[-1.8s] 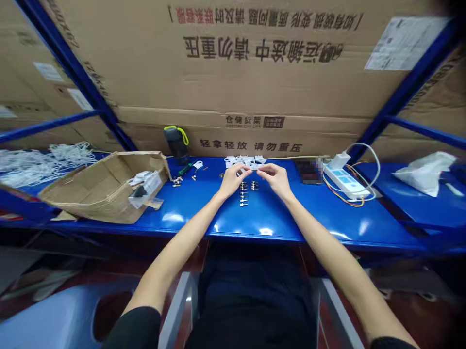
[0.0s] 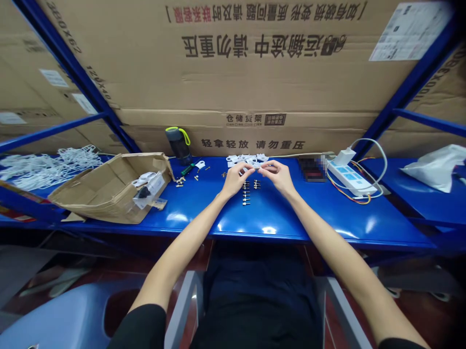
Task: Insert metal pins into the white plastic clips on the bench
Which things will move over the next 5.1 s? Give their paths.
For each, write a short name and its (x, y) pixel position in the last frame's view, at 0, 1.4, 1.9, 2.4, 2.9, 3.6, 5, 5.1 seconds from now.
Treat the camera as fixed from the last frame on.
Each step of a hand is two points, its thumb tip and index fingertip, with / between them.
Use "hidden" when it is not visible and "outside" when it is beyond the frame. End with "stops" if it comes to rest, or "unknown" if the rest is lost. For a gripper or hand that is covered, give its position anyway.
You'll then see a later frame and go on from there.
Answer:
metal pin with white plastic clip: (257, 169) (257, 170) (257, 170) (257, 171) (257, 173) (257, 174) (256, 175) (256, 182)
right hand: (258, 170)/(262, 169) (258, 171)/(259, 171) (258, 172)/(260, 172) (258, 173)/(260, 173) (258, 174)/(260, 174) (258, 175)/(260, 176) (257, 176)/(257, 178) (256, 181)/(257, 183)

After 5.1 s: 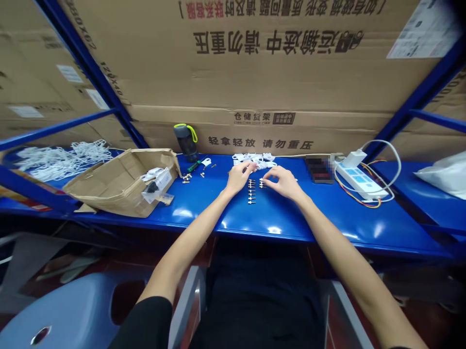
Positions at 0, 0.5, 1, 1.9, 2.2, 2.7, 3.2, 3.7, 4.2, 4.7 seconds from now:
metal pin with white plastic clip: (261, 180) (262, 201) stops
small metal pin: hidden hidden hidden (229, 173) (230, 172) (233, 172) (265, 177) (265, 179) (264, 179) (259, 171)
left hand: (256, 162)/(258, 168) (244, 161)/(246, 162) (228, 163)/(230, 165) (230, 174)/(229, 174) (231, 173)/(230, 173) (233, 171)/(234, 173) (264, 176)/(263, 178) (264, 178)/(263, 177) (264, 180)/(263, 181) (257, 173)/(257, 174)
right hand: (262, 180)/(263, 182) (264, 201)/(265, 203) (263, 203)/(265, 204) (291, 178)/(288, 177) (291, 179)/(288, 179) (288, 176)/(286, 176) (268, 179)/(267, 179) (269, 180)/(268, 183) (268, 181)/(267, 184) (289, 176)/(289, 174)

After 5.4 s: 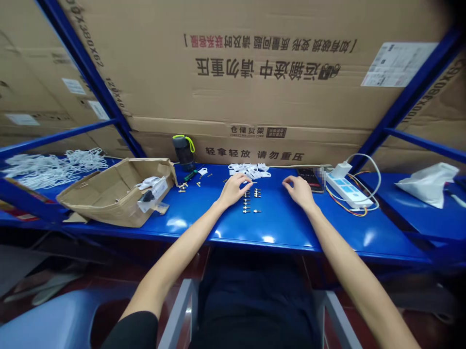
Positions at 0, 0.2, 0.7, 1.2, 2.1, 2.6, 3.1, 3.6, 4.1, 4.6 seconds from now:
small metal pin: (254, 182) (255, 183) (257, 187) (259, 189) stops
small white plastic clip: (284, 182) (273, 183) (267, 186) (263, 189) stops
left hand: (252, 184)/(251, 184) (254, 185)/(253, 185) (256, 188)/(256, 188) stops
right hand: (284, 183)/(282, 185) (274, 183)/(273, 184) (268, 187)/(265, 186) (262, 190)/(263, 190) (262, 193)/(261, 190) (261, 192)/(261, 189) (261, 193)/(261, 190) (261, 192)/(262, 190) (262, 193)/(261, 193) (261, 194)/(261, 194)

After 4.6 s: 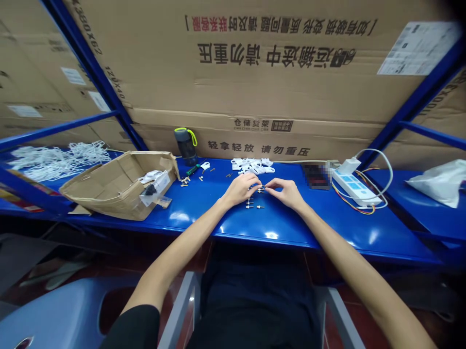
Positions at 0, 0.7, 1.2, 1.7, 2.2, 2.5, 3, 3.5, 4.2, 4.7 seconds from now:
small metal pin: (263, 186) (263, 185) (263, 185) (263, 186) (263, 186) (263, 186) (264, 187) (263, 187) (263, 187) (261, 200)
small white plastic clip: (265, 187) (265, 186) (264, 185) (263, 186) (263, 186) (264, 186) (264, 187) (264, 187) (264, 187) (260, 200)
right hand: (265, 189)/(265, 190) (265, 187)/(266, 189) (266, 186)/(265, 189) (265, 187)/(264, 189) (264, 187)/(264, 190) (264, 188)/(266, 191) (266, 189)/(266, 191) (266, 187)/(265, 189) (266, 188)/(265, 191) (261, 199)/(261, 200)

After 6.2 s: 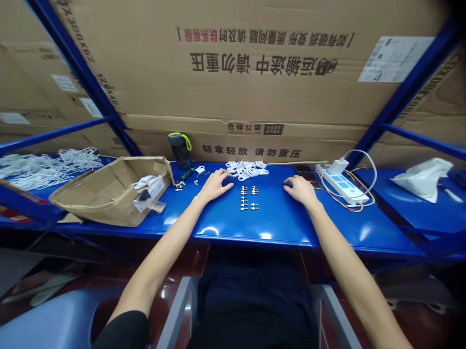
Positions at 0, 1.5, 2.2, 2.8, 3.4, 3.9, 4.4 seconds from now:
small metal pin: hidden hidden (226, 177) (239, 177) (254, 183) stops
small white plastic clip: hidden (278, 186) (269, 183) (263, 184) (260, 186) stops
left hand: (233, 184)/(234, 178) (227, 180)/(225, 180) (226, 178)/(227, 179) (240, 177)/(240, 179) (254, 184)/(255, 185) stops
right hand: (286, 186)/(284, 183) (279, 185)/(278, 187) (270, 184)/(268, 184) (264, 184)/(263, 184) (261, 185)/(261, 185) stops

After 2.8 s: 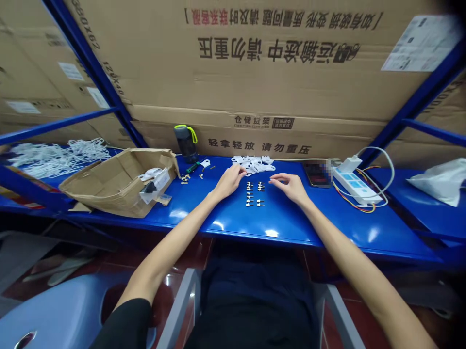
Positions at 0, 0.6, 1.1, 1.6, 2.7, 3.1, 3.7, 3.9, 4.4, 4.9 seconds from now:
small metal pin: (245, 172) (261, 178) stops
left hand: (246, 172)/(246, 174) (260, 179)/(261, 181) stops

